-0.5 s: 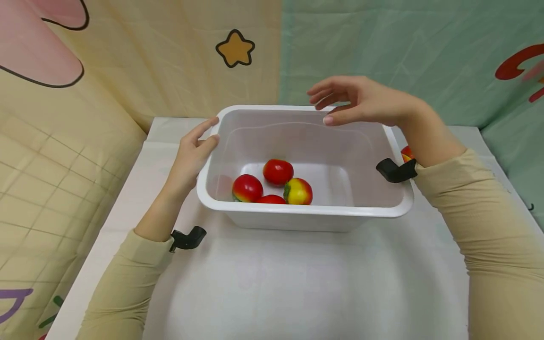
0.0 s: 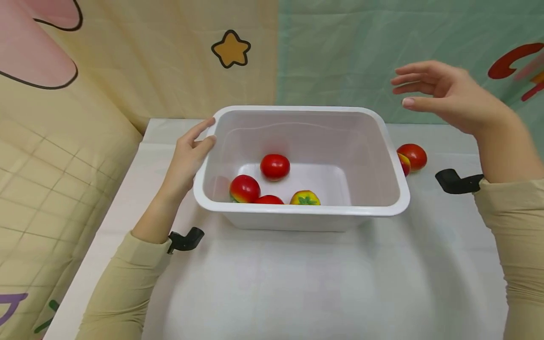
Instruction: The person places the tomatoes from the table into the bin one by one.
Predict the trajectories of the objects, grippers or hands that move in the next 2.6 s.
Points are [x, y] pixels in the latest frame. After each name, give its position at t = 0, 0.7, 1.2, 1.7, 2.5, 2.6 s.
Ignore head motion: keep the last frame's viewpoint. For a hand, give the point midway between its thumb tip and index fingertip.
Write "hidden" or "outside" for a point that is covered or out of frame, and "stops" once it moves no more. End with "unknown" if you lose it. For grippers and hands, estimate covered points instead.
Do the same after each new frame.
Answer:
right hand: [402, 89] [410, 145] [425, 142] [420, 144] stops

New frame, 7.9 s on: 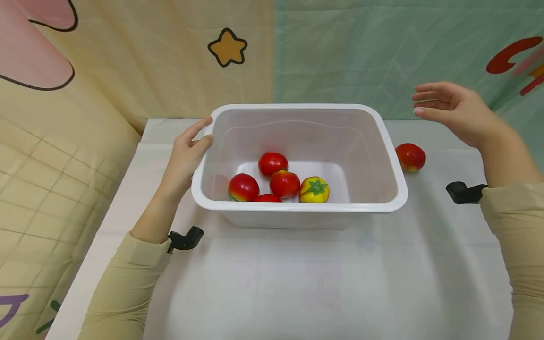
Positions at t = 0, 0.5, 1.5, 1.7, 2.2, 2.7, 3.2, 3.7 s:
red tomato with yellow-green top: [411, 158] [411, 158] [409, 158] [409, 157] [416, 132] [409, 103] [384, 101] [358, 110]

